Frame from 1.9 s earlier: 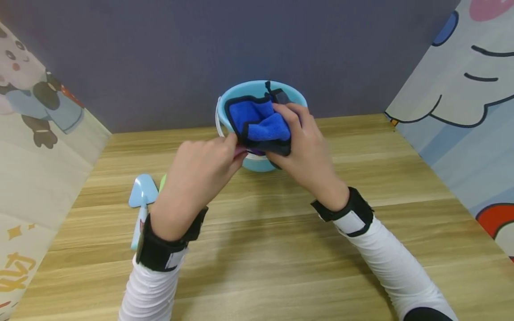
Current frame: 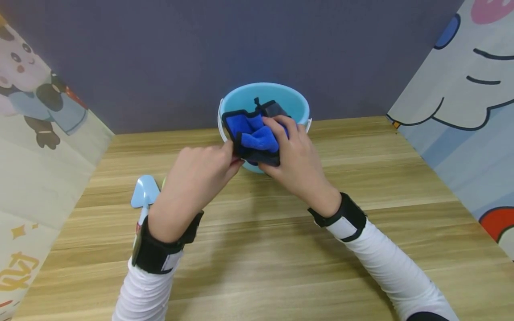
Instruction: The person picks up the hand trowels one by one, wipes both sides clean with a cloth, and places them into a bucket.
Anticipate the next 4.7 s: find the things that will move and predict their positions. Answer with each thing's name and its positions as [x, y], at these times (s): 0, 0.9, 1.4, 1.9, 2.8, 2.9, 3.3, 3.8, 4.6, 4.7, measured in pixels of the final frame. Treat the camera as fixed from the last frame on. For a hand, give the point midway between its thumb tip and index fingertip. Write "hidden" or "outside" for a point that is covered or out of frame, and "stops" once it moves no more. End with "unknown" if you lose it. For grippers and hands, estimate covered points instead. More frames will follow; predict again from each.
right hand: [263, 140] [262, 140] [261, 140] [261, 141] [257, 145] stops

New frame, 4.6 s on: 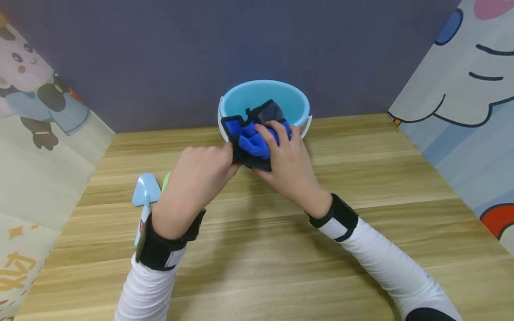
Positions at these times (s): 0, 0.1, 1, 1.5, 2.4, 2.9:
right hand: [255, 147] [255, 147] [252, 151] [255, 155] [253, 154] [250, 162]

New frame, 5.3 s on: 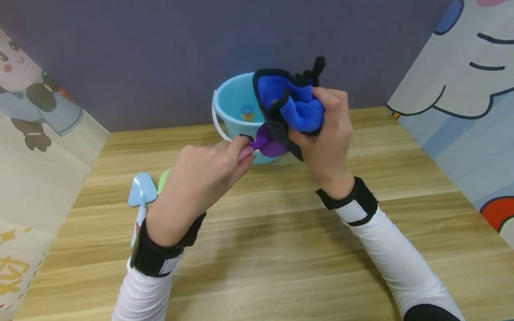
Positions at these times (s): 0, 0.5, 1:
blue and grey cloth: [292, 105] [319, 89] [318, 90]
purple trowel with pink handle: [262, 144] [262, 135] [257, 128]
left hand: [245, 154] [242, 141] [239, 139]
right hand: [306, 100] [337, 85] [338, 85]

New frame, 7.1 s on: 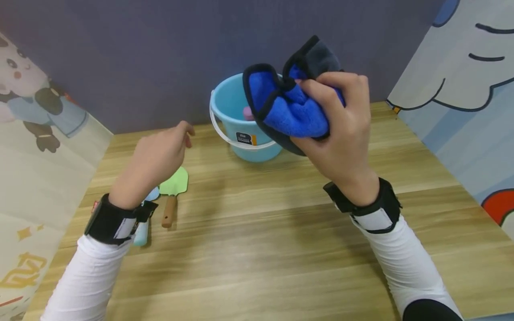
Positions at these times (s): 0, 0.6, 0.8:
blue and grey cloth: [291, 100] [279, 105] [280, 106]
left hand: [188, 134] [172, 204] [177, 203]
right hand: [295, 98] [287, 107] [286, 107]

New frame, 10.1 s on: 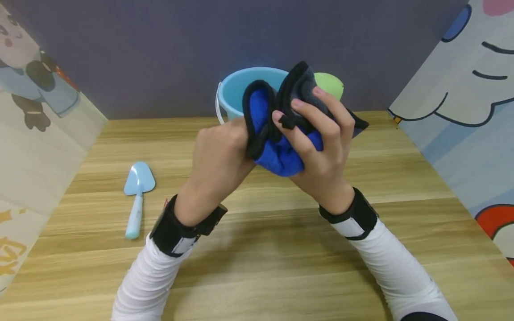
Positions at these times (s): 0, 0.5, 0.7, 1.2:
blue and grey cloth: [288, 121] [291, 118] [295, 114] [318, 98]
green trowel with wooden handle: [328, 86] [332, 81] [335, 79] [277, 113]
left hand: [257, 140] [256, 138] [266, 131] [265, 122]
right hand: [278, 122] [286, 115] [292, 109] [319, 94]

